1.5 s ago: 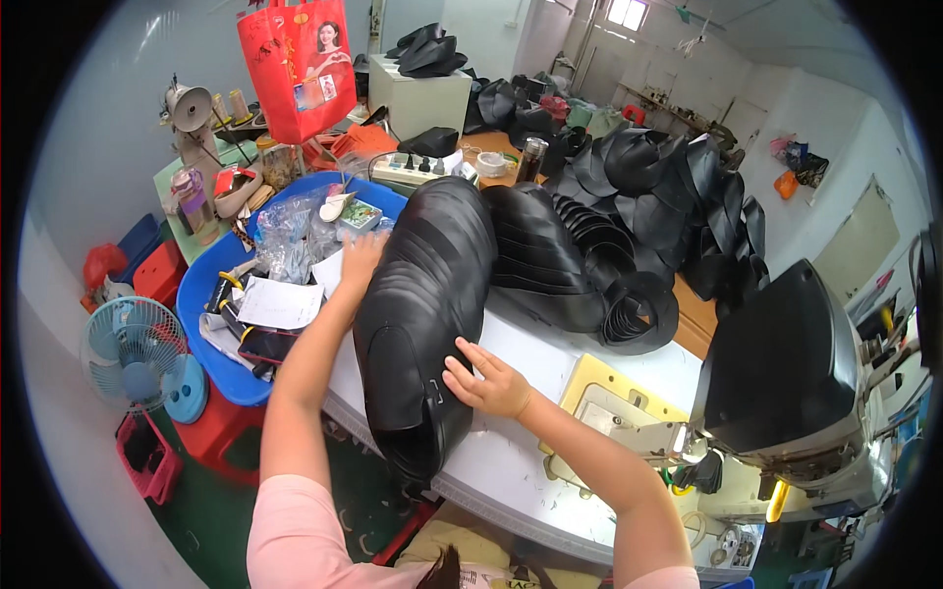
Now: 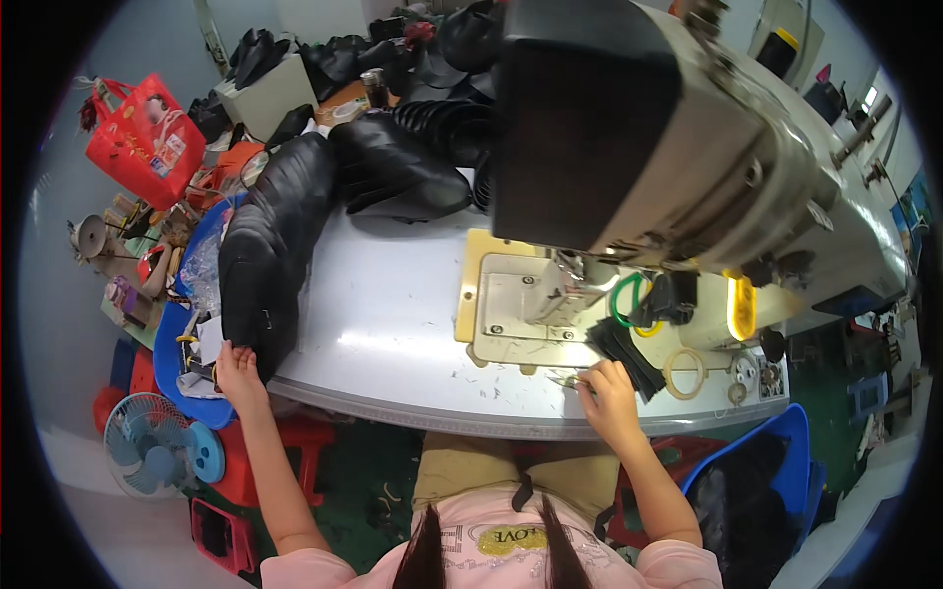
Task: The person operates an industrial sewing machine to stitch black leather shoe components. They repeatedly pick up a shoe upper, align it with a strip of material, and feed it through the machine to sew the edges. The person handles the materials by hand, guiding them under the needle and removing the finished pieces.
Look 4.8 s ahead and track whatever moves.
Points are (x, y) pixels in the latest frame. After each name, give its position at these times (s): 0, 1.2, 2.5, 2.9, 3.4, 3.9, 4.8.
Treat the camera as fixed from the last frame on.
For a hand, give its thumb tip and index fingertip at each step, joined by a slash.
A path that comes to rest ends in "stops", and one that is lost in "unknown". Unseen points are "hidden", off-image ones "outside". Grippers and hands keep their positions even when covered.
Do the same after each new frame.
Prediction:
black leather shoe upper: (256, 302) (473, 369) (530, 353) (525, 358) (528, 357) (520, 353) (552, 348)
black leather strap: hidden hidden (516, 393) (515, 409) (503, 407) (504, 368) (514, 326)
small thread snips: (569, 381) (627, 347) (576, 446) (624, 365) (597, 336) (586, 332) (620, 304)
left hand: (223, 344)/(227, 341) (398, 366)/(421, 355) (535, 380)/(544, 376) (539, 387)/(541, 381) (535, 374)/(536, 362) (524, 373)/(509, 363) (549, 292)/(549, 281)
right hand: (577, 387)/(581, 380) (625, 351)/(630, 344) (553, 438)/(550, 427) (607, 381)/(611, 358) (554, 379)/(552, 345) (543, 370)/(535, 336) (584, 315)/(586, 302)

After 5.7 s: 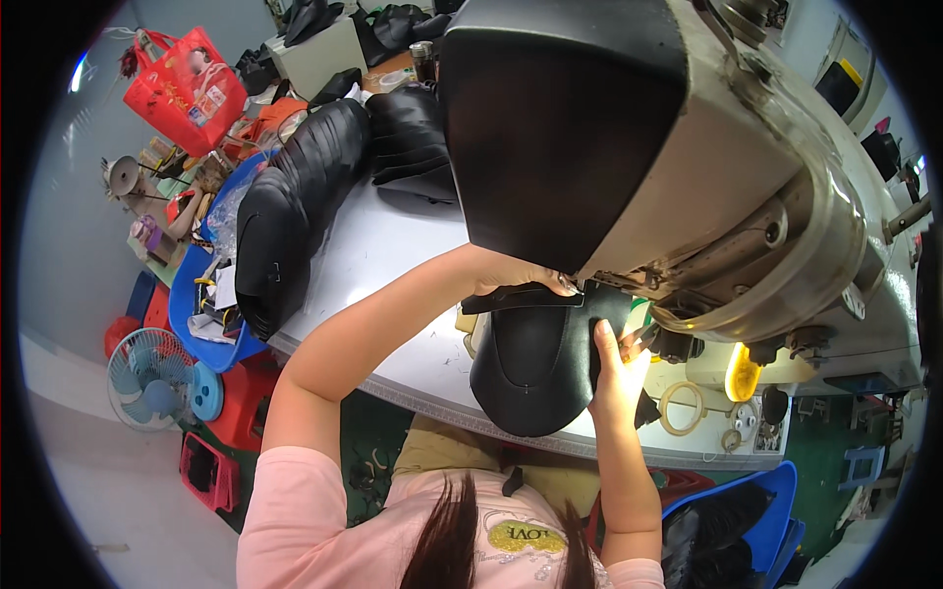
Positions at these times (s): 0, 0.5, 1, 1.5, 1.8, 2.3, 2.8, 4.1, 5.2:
black leather shoe upper: (539, 353) (545, 335) (544, 335) (548, 339) (546, 339) (543, 351) (546, 352) (489, 365) (502, 354)
black leather strap: (519, 299) (511, 282) (509, 278) (514, 282) (512, 280) (514, 295) (517, 299) hidden (475, 410)
small thread snips: (642, 339) (784, 372) (864, 391) (906, 400) hidden hidden hidden (515, 414) (617, 421)
left hand: (568, 293)/(578, 266) (580, 263)/(590, 233) (577, 258)/(584, 231) (575, 260)/(581, 236) (580, 256)/(585, 234) (576, 284)/(581, 268) (567, 292)/(577, 278) (487, 394)/(494, 379) (464, 392)/(488, 390)
right hand: (602, 323)/(616, 320) (677, 373)/(666, 372) unknown

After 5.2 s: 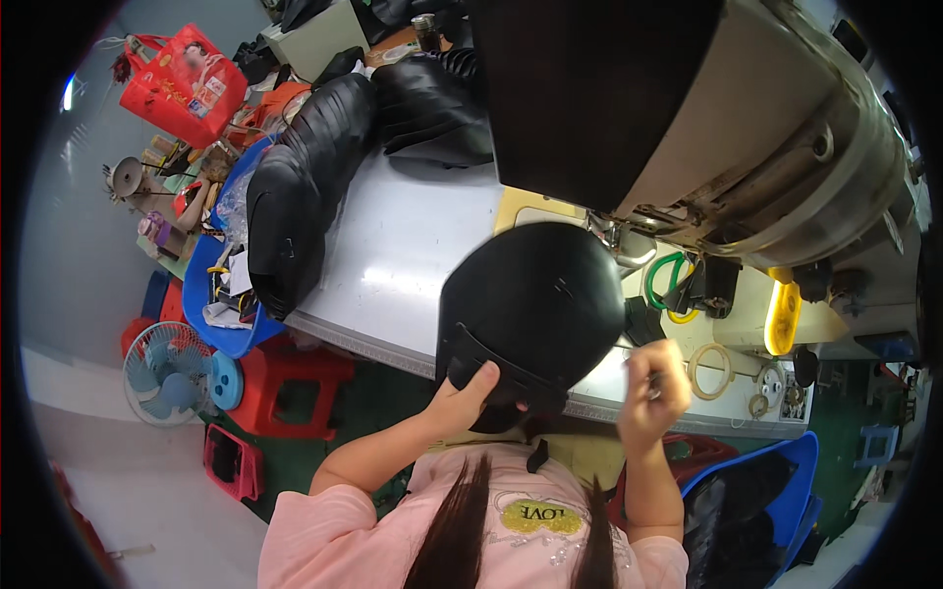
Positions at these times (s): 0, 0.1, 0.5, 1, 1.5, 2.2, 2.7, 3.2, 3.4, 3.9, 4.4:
black leather shoe upper: (530, 317) (525, 306) (534, 309) (550, 339) (559, 338) (561, 349) (558, 346) (550, 340) (554, 341) (573, 296) (600, 296)
black leather strap: (504, 377) (512, 370) (522, 378) (525, 395) (535, 384) (561, 386) (554, 383) (541, 377) (545, 376) (570, 267) (591, 242)
small thread snips: (653, 383) (600, 391) (607, 385) (623, 373) (637, 362) (629, 358) (624, 352) (615, 341) (617, 341) (646, 296) (670, 299)
left hand: (492, 358)/(517, 355) (487, 349)/(516, 339) (495, 357)/(532, 347) (493, 365)/(530, 353) (538, 386)/(552, 376) (537, 407)/(555, 395) (533, 400)/(550, 390) (520, 393)/(538, 386) (522, 398)/(540, 387) (546, 283)/(567, 274) (572, 261)/(595, 252)
right hand: (628, 355)/(633, 351) (581, 379)/(584, 375) (572, 377)/(581, 387) (578, 402)/(574, 346) (584, 385)/(588, 354) (577, 380)/(577, 359) (567, 388)/(570, 347) (558, 381)/(559, 344) (559, 378)/(559, 343) (604, 302)/(611, 290) (634, 308)/(649, 286)

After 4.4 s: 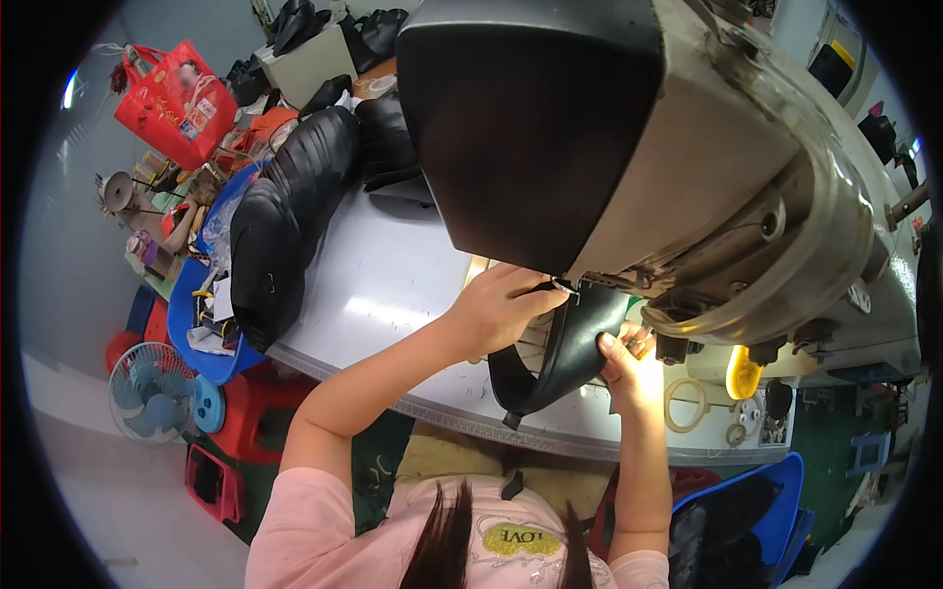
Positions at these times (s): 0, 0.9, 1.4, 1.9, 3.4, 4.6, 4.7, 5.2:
black leather shoe upper: (567, 339) (569, 331) (570, 332) (572, 334) (566, 338) (442, 384) (446, 386) (394, 273)
small thread snips: (639, 339) hidden hidden hidden hidden (513, 358) (500, 353) (585, 367)
left hand: (538, 307)/(560, 299) (541, 286)/(551, 282) (539, 284)/(549, 280) (538, 288)/(552, 285) (548, 303)/(555, 297) (453, 355)/(457, 340) (457, 358)/(462, 339) (372, 274)/(394, 263)
right hand: (602, 348)/(619, 326) (722, 384)/(720, 378) unknown

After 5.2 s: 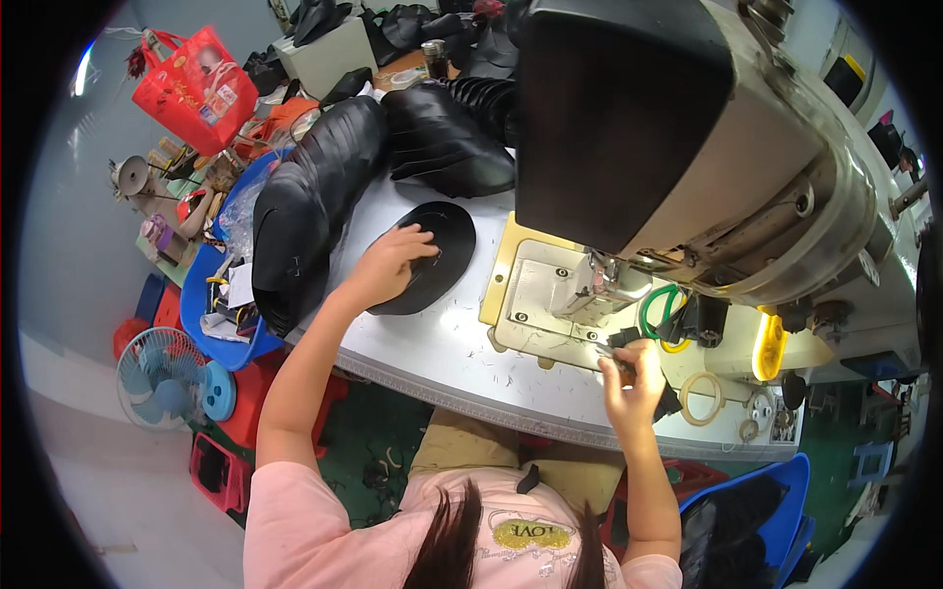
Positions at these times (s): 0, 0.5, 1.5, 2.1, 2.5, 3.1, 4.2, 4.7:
black leather shoe upper: (290, 253) (289, 252) (290, 300) (559, 355) (553, 357) (537, 354) (557, 336) (568, 336)
black leather strap: hidden hidden hidden (549, 390) (534, 393) (530, 405) (518, 358) (525, 328)
small thread snips: (611, 356) (683, 393) (666, 373) (579, 440) (582, 441) (628, 432) (631, 320) (666, 327)
left hand: (403, 259)/(425, 248) (250, 280)/(258, 279) (243, 327)/(250, 308) (538, 371)/(553, 372) (547, 378)/(555, 373) (550, 381)/(556, 378) (554, 344)/(555, 333) (579, 311)/(583, 299)
right hand: (605, 357)/(622, 355) (669, 389)/(681, 387) (669, 380)/(673, 372) (554, 434)/(553, 417) (558, 433)/(552, 420) (604, 408)/(610, 394) (582, 338)/(586, 322) (613, 330)/(625, 316)

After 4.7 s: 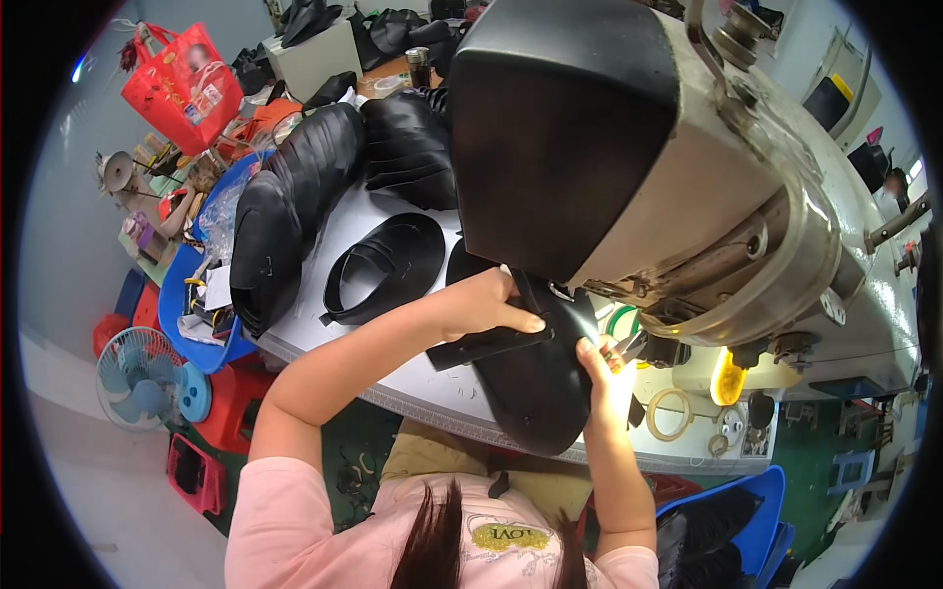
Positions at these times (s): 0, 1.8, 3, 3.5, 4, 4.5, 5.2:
black leather strap: (486, 345) hidden hidden hidden hidden (503, 306) (507, 294)
small thread snips: (629, 346) hidden hidden hidden (766, 443) hidden hidden
right hand: (575, 348)/(588, 334) (713, 399)/(707, 400) (899, 392)/(899, 391) (808, 430)/(813, 415) (777, 426)/(778, 409) (901, 389)/(898, 385) (840, 433)/(834, 422)

